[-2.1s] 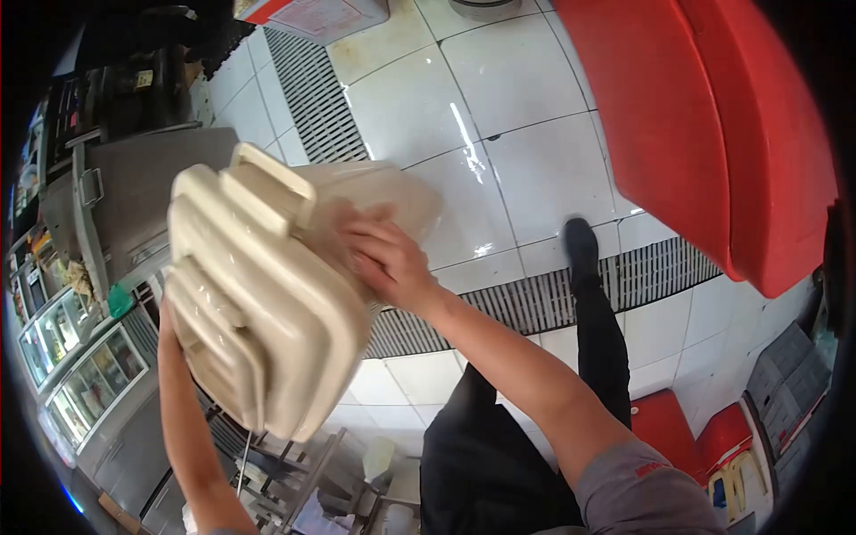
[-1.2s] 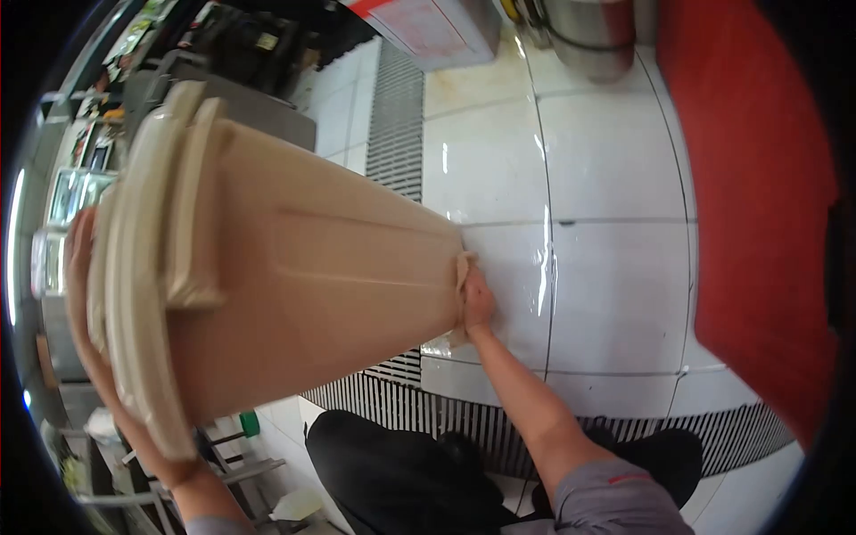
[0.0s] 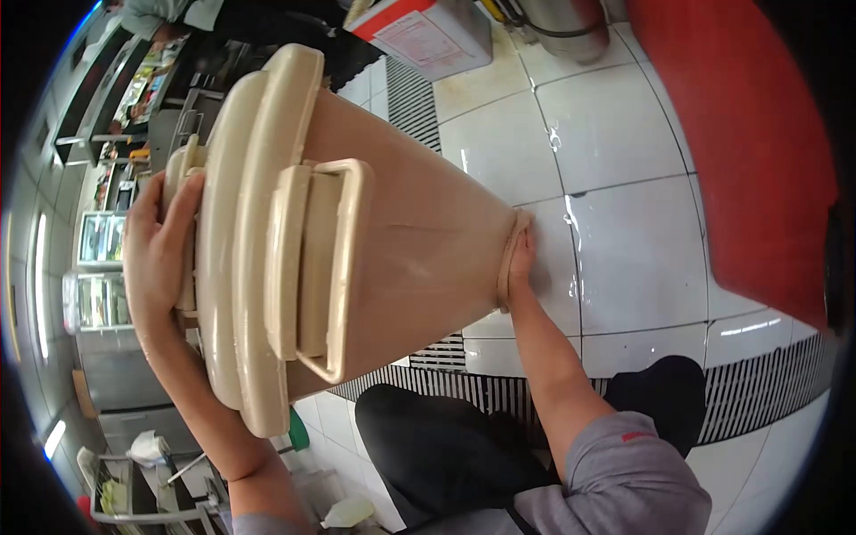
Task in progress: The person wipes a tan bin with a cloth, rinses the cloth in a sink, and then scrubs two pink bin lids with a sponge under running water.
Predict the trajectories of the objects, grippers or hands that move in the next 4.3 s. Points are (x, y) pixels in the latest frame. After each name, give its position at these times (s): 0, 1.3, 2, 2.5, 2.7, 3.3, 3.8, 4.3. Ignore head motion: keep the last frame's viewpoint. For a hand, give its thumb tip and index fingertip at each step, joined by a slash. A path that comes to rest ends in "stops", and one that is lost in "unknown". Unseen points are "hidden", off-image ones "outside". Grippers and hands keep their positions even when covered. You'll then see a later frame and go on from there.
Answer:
tan lidded plastic bin: (328, 241) (316, 217) (319, 212) (326, 222) (324, 223) (337, 190) (339, 185) (307, 185)
tan cleaning cloth: (510, 257) (430, 247) (473, 207) (420, 312) (478, 290) (497, 212) (419, 239) (398, 111)
left hand: (194, 178)/(191, 177) (157, 301)/(172, 271) (142, 282)/(154, 259) (132, 265)/(148, 236) (154, 149)/(165, 130) (203, 108)/(184, 119) (191, 116)/(163, 108) (214, 95)/(189, 118)
right hand: (506, 224)/(501, 215) (431, 254)/(427, 233) (462, 201)/(469, 183) (420, 323)/(436, 293) (474, 275)/(477, 261) (506, 179)/(511, 166) (404, 240)/(422, 218) (383, 109)/(400, 83)

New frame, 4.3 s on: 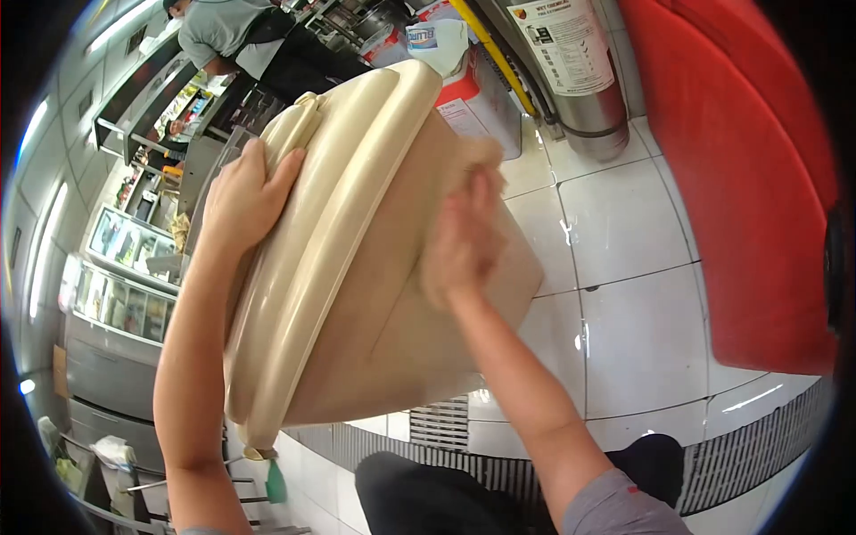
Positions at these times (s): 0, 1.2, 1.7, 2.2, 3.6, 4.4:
tan lidded plastic bin: (368, 261) (340, 294) (333, 290) (344, 290) (349, 291) (375, 286)
tan cleaning cloth: (455, 207) (480, 361) (418, 381) (381, 351) (442, 394) (543, 363)
left hand: (298, 152)/(264, 164) (219, 248)/(228, 244) (213, 248)/(221, 243) (228, 252)/(231, 265) (218, 257)/(226, 262) (169, 249)/(207, 225)
right hand: (444, 204)/(458, 181) (445, 348)/(467, 331) (413, 378)/(439, 360) (361, 355)/(382, 326) (442, 386)/(434, 387) (543, 343)/(537, 333)

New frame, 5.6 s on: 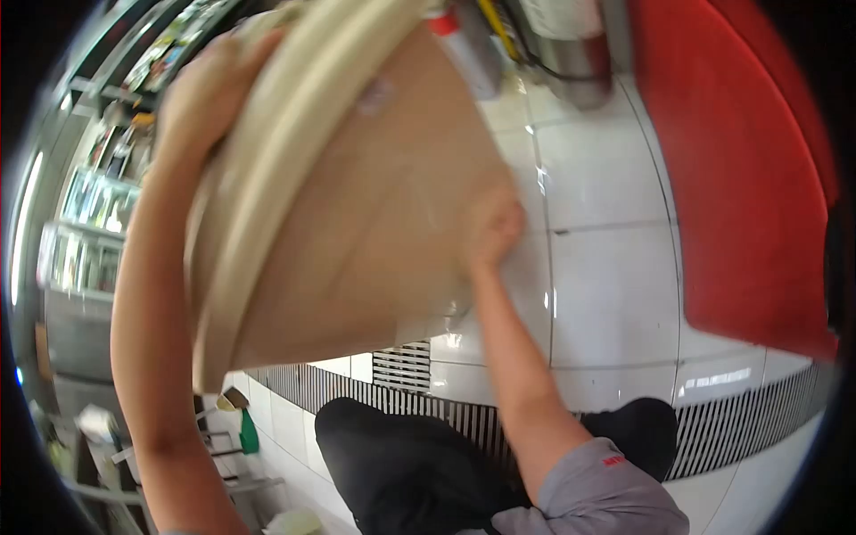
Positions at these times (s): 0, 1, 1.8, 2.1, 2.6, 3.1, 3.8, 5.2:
tan lidded plastic bin: (341, 201) (330, 126) (445, 7) outside outside outside hidden hidden
tan cleaning cloth: (481, 221) (500, 265) (634, 166) outside hidden hidden hidden hidden
left hand: (275, 36)/(239, 53) outside/(264, 19) outside outside outside unknown
right hand: (489, 205)/(485, 205) (554, 225)/(540, 198) (673, 120)/(648, 93) outside unknown

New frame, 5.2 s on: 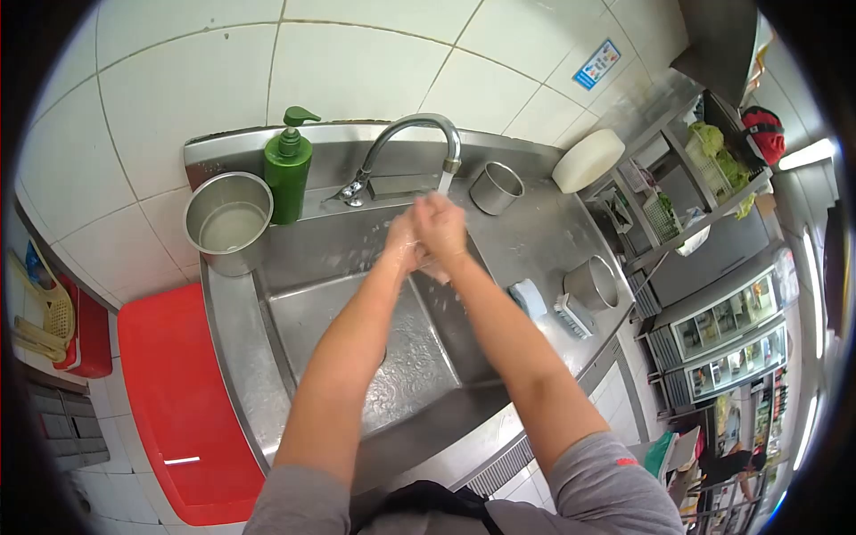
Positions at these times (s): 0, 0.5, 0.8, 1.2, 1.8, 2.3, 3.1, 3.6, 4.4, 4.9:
tan cleaning cloth: (431, 247) (405, 256) (419, 270) (420, 254) (390, 267) (398, 281) (447, 361) (463, 360) (492, 325) (621, 415)
left hand: (418, 210)/(428, 215) (387, 216)/(397, 228) (405, 186)/(418, 201) (438, 199)/(435, 205) (332, 190)/(328, 207) (380, 245)/(387, 262) (433, 327)/(455, 331) (461, 334)/(474, 335) (510, 362)/(512, 358) (623, 404)/(629, 400)
right hand: (413, 208)/(425, 211) (462, 193)/(440, 205) (418, 197)/(426, 212) (424, 219)/(416, 214) (389, 270)/(393, 270) (399, 295)/(392, 284) (448, 336)/(444, 336) (481, 319)/(474, 330) (454, 305)/(459, 304) (628, 410)/(615, 410)

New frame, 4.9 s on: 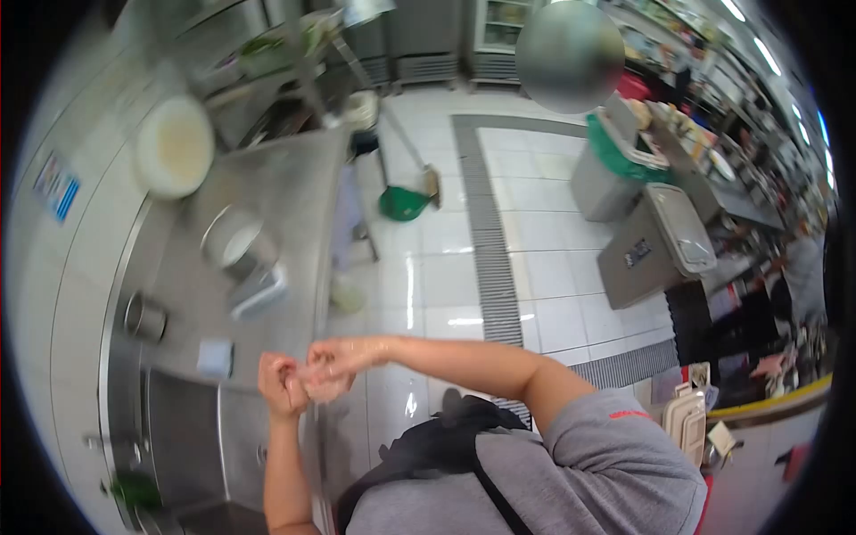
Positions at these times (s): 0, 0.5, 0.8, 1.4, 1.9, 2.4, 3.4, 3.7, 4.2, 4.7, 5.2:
tan cleaning cloth: (316, 379) (500, 162) (584, 272) (564, 106) (573, 47) (582, 37) (625, 61) (635, 74) (626, 89) (633, 85) (610, 98)
pink lidded plastic bin: hidden (625, 94) (625, 94) (625, 94) (625, 94) (625, 94) (625, 94) (625, 94) (628, 93) (622, 95) (610, 104)
left hand: (292, 374)/(291, 363) (426, 165)/(426, 156) (510, 124)/(510, 124) (445, 134)/(443, 138) (568, 51)/(572, 49) (573, 43)/(576, 42) (629, 61)/(629, 63) (626, 78)/(625, 82) (627, 81)/(626, 85) (614, 80)/(616, 85) (602, 83)/(600, 89)
right hand: (307, 373)/(312, 373) (511, 156)/(510, 161) (573, 269)/(573, 277) (569, 108)/(568, 110) (577, 45)/(578, 42) (582, 33)/(579, 33) (622, 59)/(624, 61) (635, 74)/(636, 76) (628, 91)/(627, 93) (634, 84)/(636, 89) (609, 96)/(612, 99)

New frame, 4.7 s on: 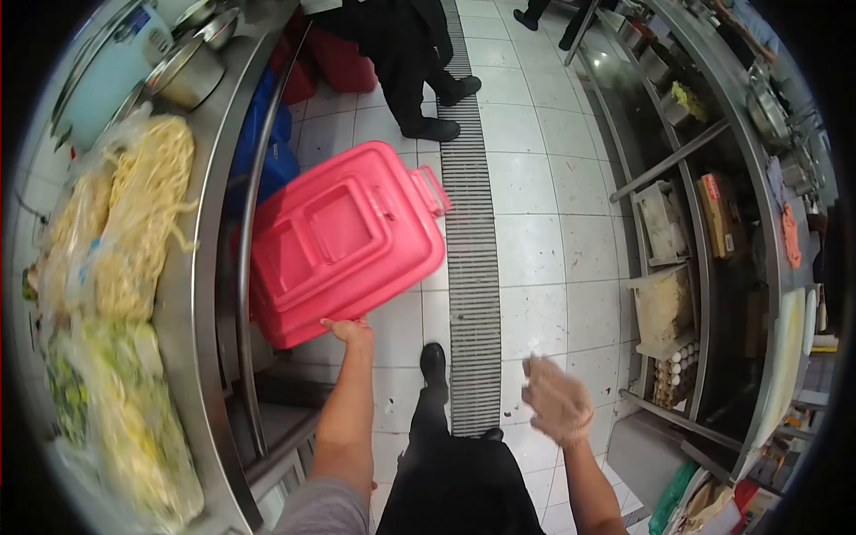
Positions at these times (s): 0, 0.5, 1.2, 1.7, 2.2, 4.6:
tan cleaning cloth: (556, 400) (562, 473) outside outside outside outside
pink lidded plastic bin: (342, 243) (473, 387) (540, 506) outside outside hidden
left hand: (317, 316)/(329, 299) (430, 458)/(436, 442) outside/(526, 530) outside outside outside
right hand: (559, 402)/(553, 366) (553, 477)/(564, 464) outside outside outside outside

